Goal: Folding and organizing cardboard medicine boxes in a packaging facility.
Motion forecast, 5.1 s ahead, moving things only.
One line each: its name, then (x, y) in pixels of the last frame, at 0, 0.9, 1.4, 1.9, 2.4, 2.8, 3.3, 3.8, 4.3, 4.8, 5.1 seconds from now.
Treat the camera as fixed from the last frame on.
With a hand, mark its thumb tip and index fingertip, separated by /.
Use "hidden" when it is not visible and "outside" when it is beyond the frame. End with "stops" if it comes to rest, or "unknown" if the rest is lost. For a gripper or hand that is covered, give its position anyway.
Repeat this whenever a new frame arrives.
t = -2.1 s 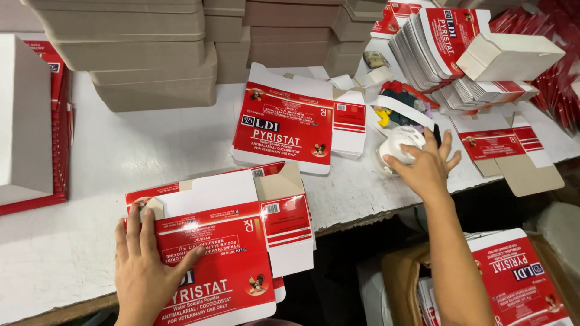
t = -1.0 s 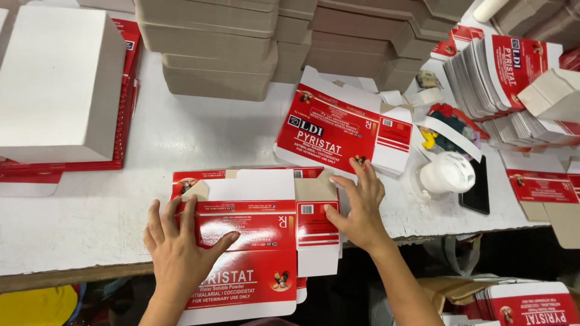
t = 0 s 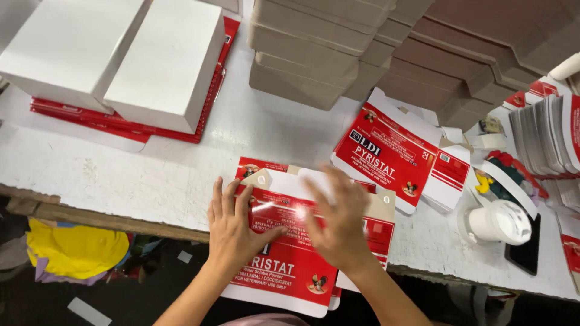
red and white Pyristat carton: (295, 243) (305, 248) (314, 246) (329, 262) (277, 254) (282, 250) (306, 250) (289, 265) (289, 244) (291, 247) (287, 244)
left hand: (282, 234)/(247, 187) (272, 206)/(278, 181) (283, 207)/(288, 176) (291, 214)/(295, 195) (258, 217)/(243, 191) (275, 222)/(249, 181) (283, 224)/(256, 171) (261, 220)/(226, 186) (277, 199)/(250, 158) (306, 233)/(306, 199) (301, 232)/(299, 202)
right hand: (306, 211)/(306, 183) (402, 212)/(434, 179) (392, 207)/(448, 179) (389, 221)/(423, 192) (326, 191)/(323, 164) (320, 247)/(324, 227) (409, 221)/(417, 192) (366, 216)/(388, 193) (360, 208)/(396, 188) (393, 186)/(422, 168) (431, 167)/(485, 154)

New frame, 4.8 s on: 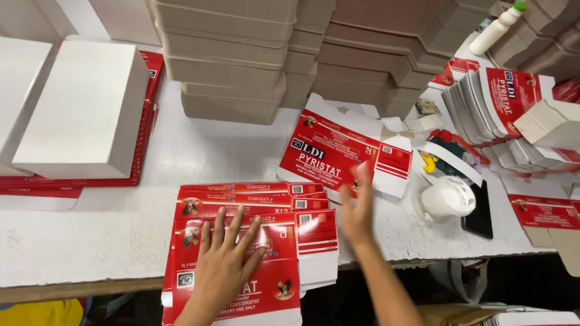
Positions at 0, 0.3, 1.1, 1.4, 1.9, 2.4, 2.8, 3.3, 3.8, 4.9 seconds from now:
red and white Pyristat carton: (251, 267) (248, 264) (247, 269) (238, 296) hidden hidden hidden hidden hidden hidden
red and white Pyristat carton: (340, 152) (341, 149) (350, 139) (260, 166) (236, 284) (242, 274) (242, 264) (242, 264) (233, 273) (262, 281)
left hand: (265, 249)/(259, 215) (260, 248)/(253, 219) (258, 250)/(249, 218) (233, 240)/(237, 217) (169, 229)/(185, 214) (188, 237)/(184, 201) (232, 251)/(194, 215) (233, 251)/(187, 221) (231, 251)/(188, 228) (231, 222)/(233, 202)
right hand: (342, 183)/(366, 160) (380, 156)/(423, 135) (425, 129)/(455, 100) (388, 194)/(442, 145) (333, 215)/(350, 180) (325, 229)/(331, 197) (324, 223)/(339, 190) (268, 237)/(258, 205) (256, 234)/(252, 207) (351, 205)/(382, 172)

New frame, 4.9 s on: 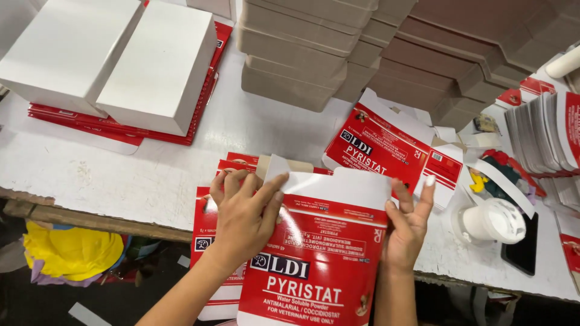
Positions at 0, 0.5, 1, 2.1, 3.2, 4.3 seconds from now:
red and white Pyristat carton: (313, 254) (274, 241) (270, 249) (278, 244) (280, 250) (222, 213)
red and white Pyristat carton: (388, 145) (388, 145) (388, 145) (388, 145) (441, 132) (303, 268)
left hand: (278, 196)/(283, 178) (240, 196)/(231, 180) (268, 225)/(239, 176) (276, 224)/(293, 203) (286, 233)/(286, 209) (253, 207)/(255, 218)
right hand: (394, 205)/(433, 179) (317, 185)/(323, 158) (317, 234)/(326, 212) (352, 195)/(385, 171) (523, 162)/(554, 146) (386, 231)/(360, 207)

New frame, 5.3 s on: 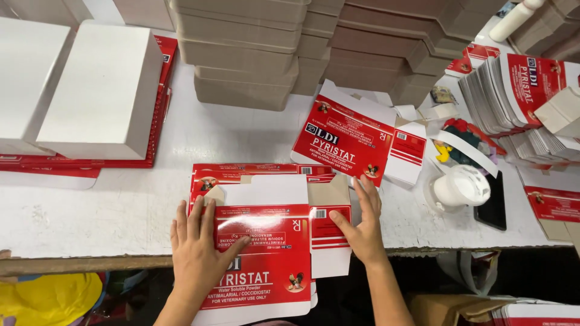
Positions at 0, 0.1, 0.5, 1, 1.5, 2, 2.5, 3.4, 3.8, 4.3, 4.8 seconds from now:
red and white Pyristat carton: (267, 246) (268, 249) (269, 248) (271, 246) (270, 245) (271, 250) (261, 252) (257, 257) (259, 249) (278, 255) (262, 250)
left hand: (248, 241)/(209, 203) (248, 242)/(210, 204) (249, 242)/(210, 205) (247, 243)/(210, 205) (245, 242)/(209, 206) (251, 243)/(209, 206) (246, 238)/(204, 214) (206, 208)/(205, 204) (262, 231)/(216, 189) (268, 236)/(211, 190) (273, 232)/(242, 184)
right hand: (333, 214)/(358, 181) (331, 216)/(346, 184) (330, 218)/(347, 189) (440, 203)/(471, 187) (444, 206)/(467, 195) (259, 215)/(248, 196) (285, 215)/(293, 183) (302, 188)/(305, 158) (280, 214)/(276, 187) (370, 198)/(374, 173) (327, 190)/(350, 165)

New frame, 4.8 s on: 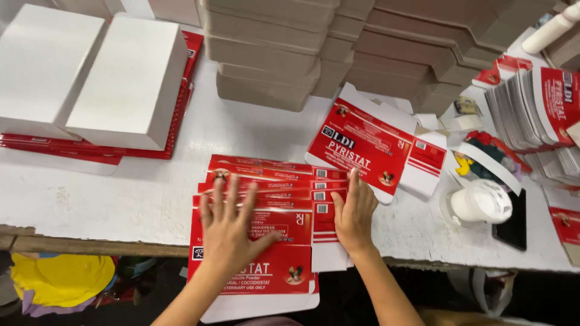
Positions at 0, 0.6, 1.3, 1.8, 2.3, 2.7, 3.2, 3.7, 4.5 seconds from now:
red and white Pyristat carton: (370, 145) (373, 142) (244, 255) (282, 260) (266, 271) (264, 254) (272, 248) (269, 247) (288, 264)
left hand: (277, 232)/(247, 183) (288, 241)/(286, 212) (160, 224)/(185, 221) (218, 211)/(225, 202) (181, 210)/(196, 218) (218, 225)/(205, 196) (252, 238)/(216, 203) (249, 237)/(207, 202) (226, 223)/(228, 189)
right hand: (333, 193)/(357, 168) (436, 145)/(475, 117) (343, 213)/(372, 176) (381, 220)/(373, 181) (359, 214)/(340, 205) (342, 223)/(362, 182) (342, 214)/(352, 191) (237, 222)/(228, 193) (364, 201)/(398, 168)

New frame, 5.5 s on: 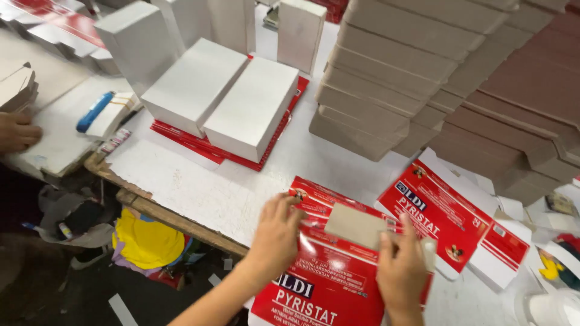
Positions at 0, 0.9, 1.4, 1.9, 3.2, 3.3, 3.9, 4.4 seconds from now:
red and white Pyristat carton: (331, 276) (332, 284) (317, 282) (326, 284) (275, 255) (271, 253) hidden hidden
red and white Pyristat carton: (446, 216) (446, 216) (446, 216) (446, 216) (318, 280) (352, 295) (313, 286) (328, 275)
left hand: (309, 234)/(304, 222) (331, 255)/(298, 201) (319, 229)/(287, 188) (329, 256)/(338, 238) (274, 218)/(283, 226) (303, 224)/(308, 226) (273, 215)/(268, 222) (310, 258)/(293, 206)
right hand: (386, 239)/(404, 217) (449, 273)/(466, 252) (410, 251)/(437, 236) (476, 233)/(524, 238) (435, 268)/(449, 243) (444, 267)/(449, 241) (412, 276)/(408, 261) (402, 272)/(441, 249)

